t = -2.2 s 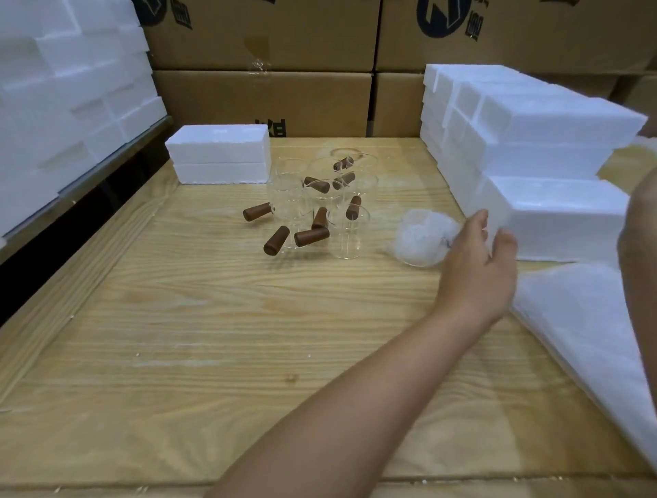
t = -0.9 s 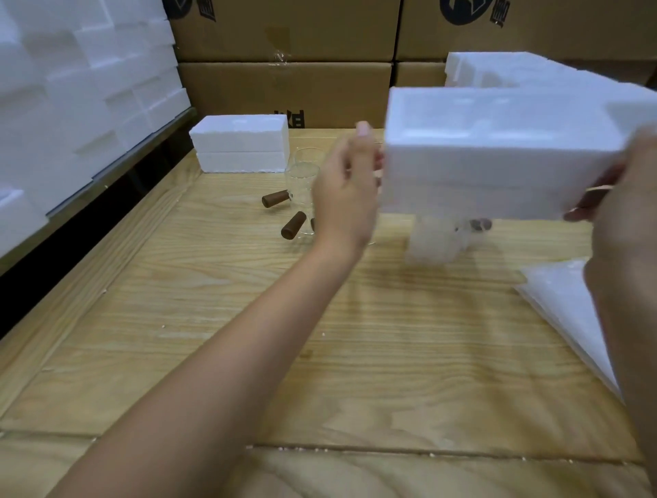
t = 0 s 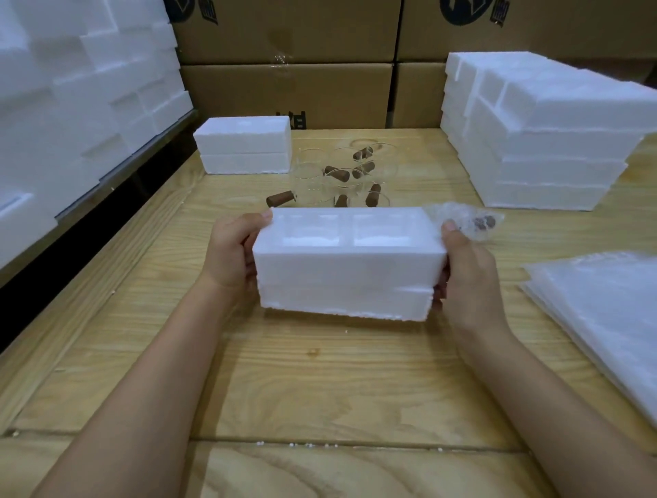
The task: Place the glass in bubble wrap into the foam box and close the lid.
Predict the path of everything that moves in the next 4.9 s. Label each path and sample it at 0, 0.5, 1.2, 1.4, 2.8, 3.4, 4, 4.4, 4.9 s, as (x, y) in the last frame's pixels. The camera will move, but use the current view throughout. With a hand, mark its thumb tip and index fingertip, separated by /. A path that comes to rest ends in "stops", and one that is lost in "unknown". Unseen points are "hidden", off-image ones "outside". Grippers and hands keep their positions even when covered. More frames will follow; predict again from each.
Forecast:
white foam box tray: (349, 246) (311, 243) (470, 263) (441, 278) (405, 288) stops
white foam box lid: (344, 301) (298, 299) (298, 286) (281, 277) (251, 262) stops
bubble-wrapped glass cup: (460, 220) (460, 220) (460, 220) (460, 220) (414, 206) (389, 206) (384, 193) (381, 197) (380, 201)
left hand: (273, 213)/(276, 244) (235, 203)/(217, 238) (292, 254)/(278, 262) (276, 243)/(259, 256) (393, 224)/(380, 143) (357, 195)/(370, 201) (342, 196)/(358, 190) (325, 169)/(353, 178) (342, 202)/(348, 182)
right hand: (446, 221)/(437, 265) (391, 221)/(386, 235) (545, 245)/(511, 228) (507, 260)/(483, 241) (463, 196)/(458, 189) (437, 188)/(433, 213) (443, 183)/(440, 203) (428, 207)/(439, 198) (418, 224)/(434, 206)

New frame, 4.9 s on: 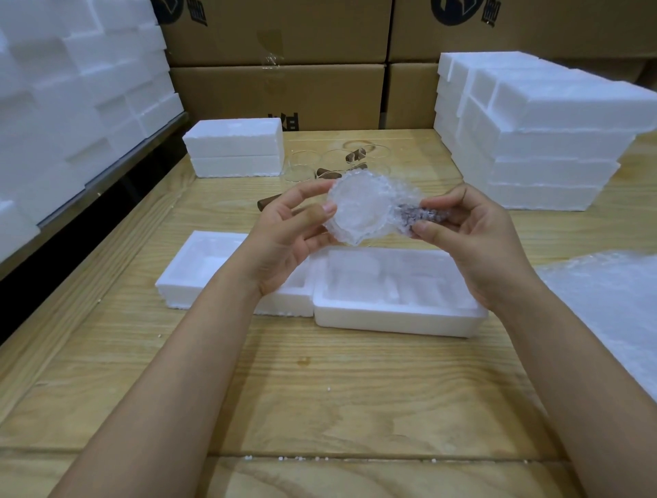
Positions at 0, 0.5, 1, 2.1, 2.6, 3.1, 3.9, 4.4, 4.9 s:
white foam box lid: (228, 270) (228, 270) (228, 270) (240, 275) (215, 267) (287, 135) (422, 228) (415, 255) (407, 265)
bubble-wrapped glass cup: (370, 206) (370, 231) (370, 263) (371, 271) (371, 271) (371, 271) (371, 271) hidden hidden
left hand: (332, 207)/(338, 185) (345, 198)/(342, 227) (338, 244)/(339, 242) (198, 230)/(190, 222) (145, 244)/(138, 248) (196, 138)/(170, 108) (335, 202)/(315, 184) (338, 249)/(341, 222) (340, 263)/(343, 243)
right hand: (410, 228)/(426, 209) (423, 239)/(429, 228) (412, 272)/(419, 258) (430, 225)/(425, 229) (447, 210)/(437, 222) (461, 175)/(433, 170) (488, 197)/(501, 209) (478, 237)/(471, 220) (468, 254)/(462, 232)

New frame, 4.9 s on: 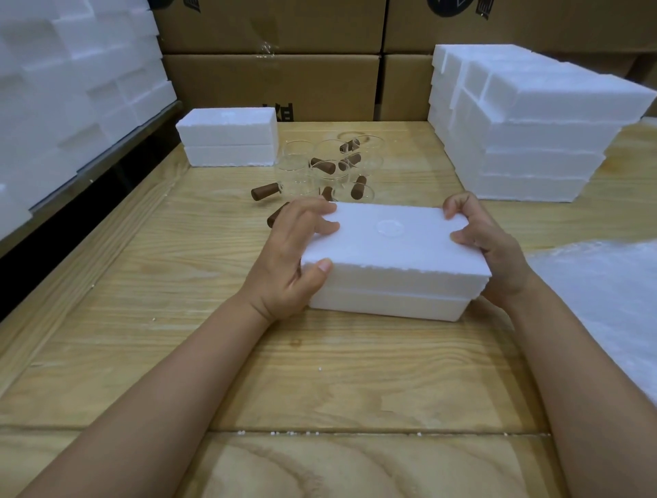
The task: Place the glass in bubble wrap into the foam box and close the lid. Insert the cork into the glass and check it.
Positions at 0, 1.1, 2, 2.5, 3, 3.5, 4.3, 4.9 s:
white foam box tray: (390, 303) (384, 277) (356, 203) (225, 90) (221, 112) stops
white foam box lid: (395, 246) (390, 233) (358, 149) (219, 52) (214, 78) stops
glass cup with wooden handle: (351, 206) (351, 206) (351, 206) (351, 206) (351, 206) (351, 206) (351, 206) (372, 207)
left hand: (332, 248)/(335, 229) (320, 260)/(320, 200) (279, 192)/(276, 143) (182, 89)/(175, 60) (182, 108)/(174, 80) (188, 100)/(179, 84) (297, 196)/(303, 197) (290, 192)/(296, 187)
right hand: (456, 239)/(451, 218) (446, 298)/(443, 212) (402, 228)/(427, 121) (261, 99)/(259, 38) (249, 118)/(250, 68) (319, 73)/(331, 46) (344, 225)/(390, 189) (354, 220)/(377, 194)

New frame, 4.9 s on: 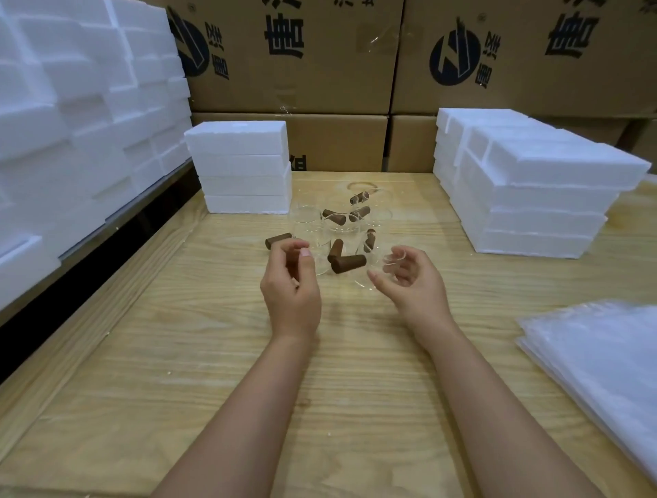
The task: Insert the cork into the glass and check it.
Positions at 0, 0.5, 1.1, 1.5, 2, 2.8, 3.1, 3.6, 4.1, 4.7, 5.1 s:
glass cup with wooden handle: (382, 263) (359, 273) (350, 260) (362, 272) (368, 276) (368, 273) (362, 271) (363, 273) (376, 282) (357, 268) (353, 262)
left hand: (304, 249)/(310, 246) (356, 269)/(365, 257) (375, 281)/(334, 243) (390, 299)/(366, 248) (392, 307)/(376, 250) (372, 300)/(370, 248) (381, 296)/(366, 245) (384, 301)/(370, 247) (372, 303)/(381, 255) (377, 297)/(362, 242) (380, 294)/(357, 233)
right hand: (364, 275)/(387, 250) (369, 277)/(358, 256) (386, 254)/(381, 261) (401, 266)/(391, 271) (390, 248)/(401, 277) (339, 292)/(369, 257) (359, 289)/(368, 247) (379, 252)/(372, 258) (352, 264)/(383, 264) (359, 295)/(368, 249) (392, 267)/(397, 254)

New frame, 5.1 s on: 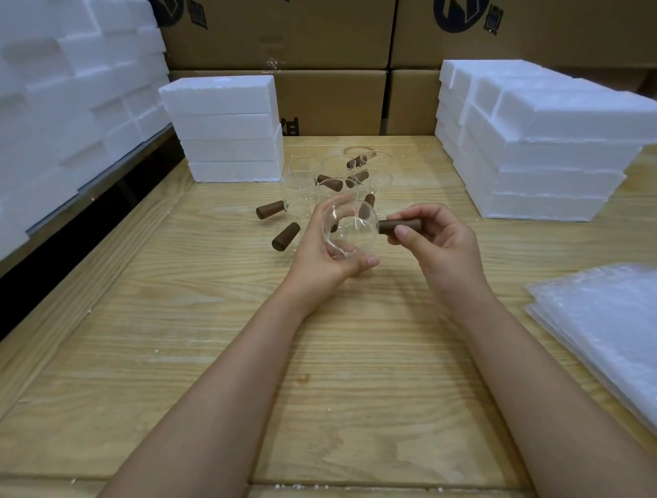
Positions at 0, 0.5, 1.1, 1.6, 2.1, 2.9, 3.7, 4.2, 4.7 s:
glass cup with wooden handle: (351, 228) (374, 224) (373, 235) (384, 248) (372, 233) (370, 231) (376, 240) (359, 225) (369, 229)
left hand: (380, 262)/(355, 196) (389, 266)/(336, 167) (387, 265)/(374, 204) (387, 270)/(386, 214) (369, 265)/(372, 204) (370, 266)/(369, 202) (390, 269)/(377, 206) (369, 258)/(358, 200) (384, 265)/(367, 203)
right hand: (394, 232)/(400, 217) (427, 197)/(423, 218) (411, 198)/(414, 215) (370, 217)/(404, 226) (352, 259)/(390, 218) (348, 258)/(390, 220) (394, 212)/(397, 228) (354, 246)/(379, 215) (381, 215)/(388, 226)

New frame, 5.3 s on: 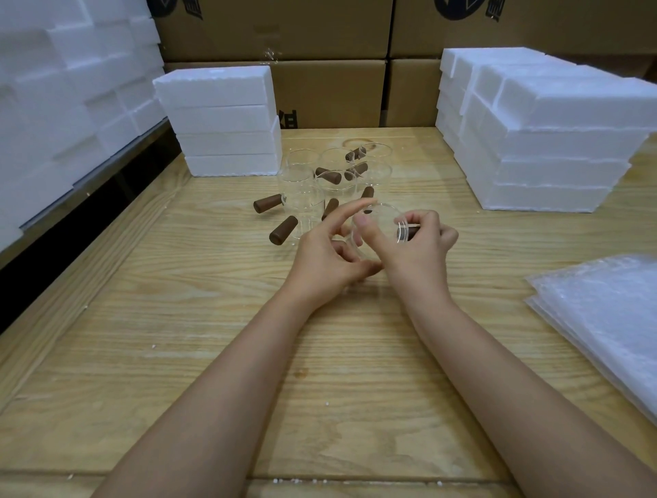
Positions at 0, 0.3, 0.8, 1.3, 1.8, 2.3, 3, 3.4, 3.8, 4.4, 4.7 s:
glass cup with wooden handle: (379, 231) (371, 223) (370, 223) (370, 216) (363, 222) (365, 218) (356, 219) (362, 209) (359, 211) (381, 201) (375, 204)
left hand: (376, 267)/(376, 197) (370, 257)/(365, 195) (384, 257)/(369, 187) (387, 252)/(365, 183) (391, 253)/(361, 189) (396, 264)/(348, 169) (343, 209)/(352, 207) (325, 193)/(347, 183) (347, 209)/(355, 191) (367, 209)/(351, 172) (370, 213)/(357, 180)
right hand: (352, 219)/(394, 215) (347, 232)/(389, 211) (401, 206)/(387, 218) (417, 209)/(416, 203) (413, 203)/(411, 195) (406, 204)/(415, 192) (343, 222)/(399, 209) (346, 224)/(386, 211) (368, 219)/(371, 212) (381, 207)/(404, 204) (392, 209)/(385, 207)

